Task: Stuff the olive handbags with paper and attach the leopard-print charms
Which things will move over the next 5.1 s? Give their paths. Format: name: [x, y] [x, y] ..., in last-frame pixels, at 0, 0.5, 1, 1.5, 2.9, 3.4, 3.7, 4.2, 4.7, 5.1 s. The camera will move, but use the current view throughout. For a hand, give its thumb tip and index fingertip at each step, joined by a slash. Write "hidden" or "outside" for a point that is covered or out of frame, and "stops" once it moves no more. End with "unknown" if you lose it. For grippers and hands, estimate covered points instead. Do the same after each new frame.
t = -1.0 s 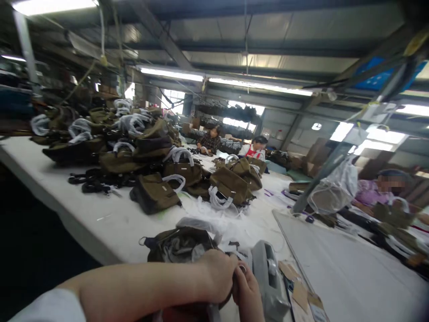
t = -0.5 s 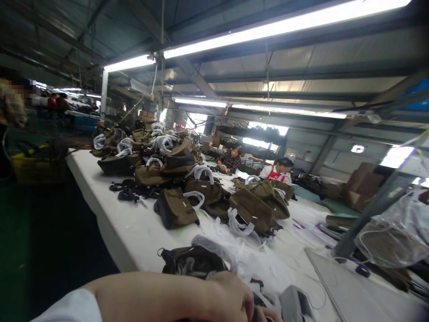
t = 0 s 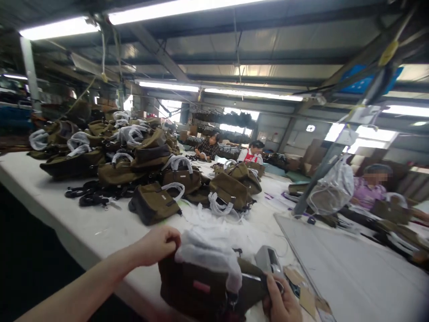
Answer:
olive handbag with wrapped handles: [204, 286] [200, 283] [201, 284] [201, 290] outside outside outside outside outside outside
white notched paper tie: hidden hidden hidden hidden hidden hidden [266, 285] outside outside outside
left hand: [172, 247]/[178, 252] [177, 256]/[183, 227] [199, 253]/[203, 251] [197, 271]/[194, 259] unknown

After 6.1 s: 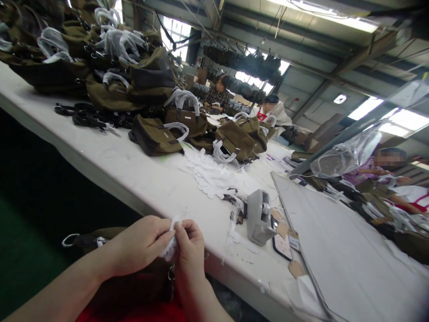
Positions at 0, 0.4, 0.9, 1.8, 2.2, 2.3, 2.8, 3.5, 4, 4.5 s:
olive handbag with wrapped handles: [134, 282] [131, 283] [130, 283] [125, 283] [127, 283] [129, 285] [131, 272] [144, 264] [150, 265] [179, 210]
white notched paper tie: [174, 227] [175, 226] [179, 227] [172, 227] [177, 229] [176, 231] [177, 228] [173, 204] [167, 188] [167, 188]
left hand: [175, 232]/[166, 247] [177, 227]/[165, 246] [176, 232]/[160, 248] [169, 230]/[160, 248] [169, 227]/[158, 250] [169, 230]/[157, 252] [168, 221]/[177, 227] [168, 220]/[177, 220] [99, 193]/[127, 191] [179, 202]/[187, 188]
right hand: [178, 224]/[179, 232] [180, 221]/[180, 226] [187, 221]/[180, 228] [173, 232]/[165, 237] [181, 222]/[176, 225] [173, 221]/[174, 233] [177, 219]/[169, 230] [168, 259]/[172, 234] [201, 234]/[182, 254] [230, 196]/[225, 207]

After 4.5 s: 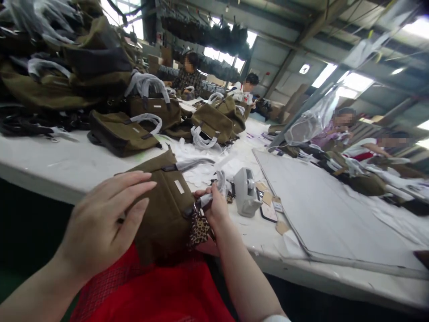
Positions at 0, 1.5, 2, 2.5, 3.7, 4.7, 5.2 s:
olive handbag with wrapped handles: [164, 206] [127, 260] hidden hidden [133, 248] stops
leopard-print charm: [199, 229] [199, 229] [178, 270] [182, 264] hidden [181, 264] [169, 266]
left hand: [156, 199]/[163, 183] [159, 241]/[156, 230] unknown
right hand: [213, 179]/[210, 191] [173, 223]/[179, 211] [180, 263]/[177, 267] [221, 246]/[217, 234] [221, 228]/[216, 216] [196, 253]/[190, 251] [174, 270]/[169, 272]

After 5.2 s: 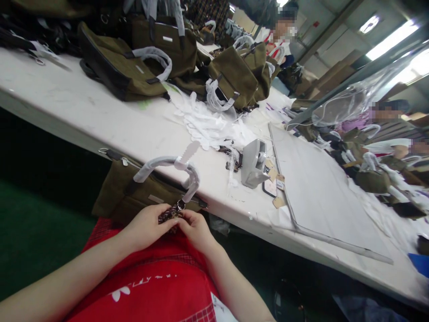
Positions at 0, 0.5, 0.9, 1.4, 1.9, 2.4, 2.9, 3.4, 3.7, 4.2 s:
leopard-print charm: [172, 215] [172, 222] [172, 222] [176, 222] [179, 212] [176, 213] [176, 216] [176, 218] [179, 213] [180, 217]
left hand: [177, 216]/[176, 218] [174, 215]/[176, 215] [173, 215]/[176, 215] [162, 204]/[168, 209] [176, 200]/[173, 206] [173, 212]/[175, 211] [171, 211]/[177, 209] [177, 205]/[179, 207] [179, 191]/[178, 194] [171, 204]/[176, 208]
right hand: [177, 219]/[172, 219] [188, 219]/[181, 223] [185, 218]/[177, 223] [182, 214]/[177, 221] [186, 215]/[185, 205] [186, 212]/[184, 217] [184, 217]/[185, 224] [184, 209]/[181, 215] [189, 210]/[190, 208] [187, 212]/[186, 205]

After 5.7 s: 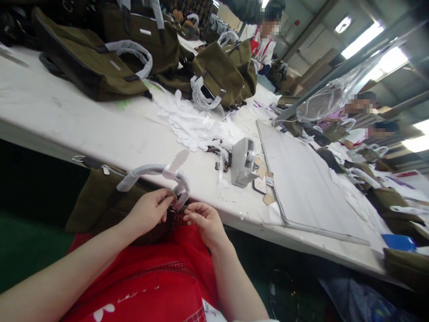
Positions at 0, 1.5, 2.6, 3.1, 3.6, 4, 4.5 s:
olive handbag with wrapped handles: [117, 204] [123, 205] [119, 204] [119, 202] [104, 230] [102, 235] [95, 227]
leopard-print charm: [176, 216] [175, 233] [172, 219] [170, 215] [167, 211] [165, 208] [163, 216]
right hand: [190, 214]/[189, 210] [184, 225]/[177, 226] [184, 207]/[180, 209] [165, 228]/[168, 210] [156, 197]/[152, 200] [178, 208]/[181, 200] [166, 212]/[165, 214]

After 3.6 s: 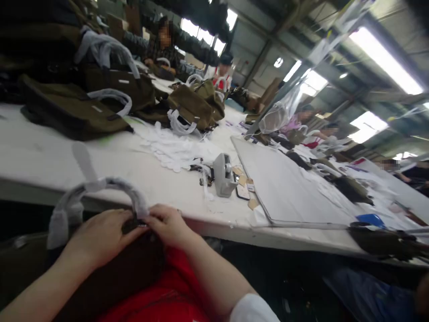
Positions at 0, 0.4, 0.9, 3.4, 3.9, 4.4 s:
olive handbag with wrapped handles: [90, 268] [77, 271] [81, 241] stops
leopard-print charm: [156, 235] [154, 232] [152, 241] hidden [134, 262] [145, 250]
small white tissue sheet: hidden hidden hidden [66, 264] [73, 291] [78, 309]
right hand: [144, 222]/[140, 226] [167, 229]/[169, 221] [155, 236]/[155, 239] [124, 253]/[111, 258] [139, 258]/[150, 251] [133, 264]/[144, 254]

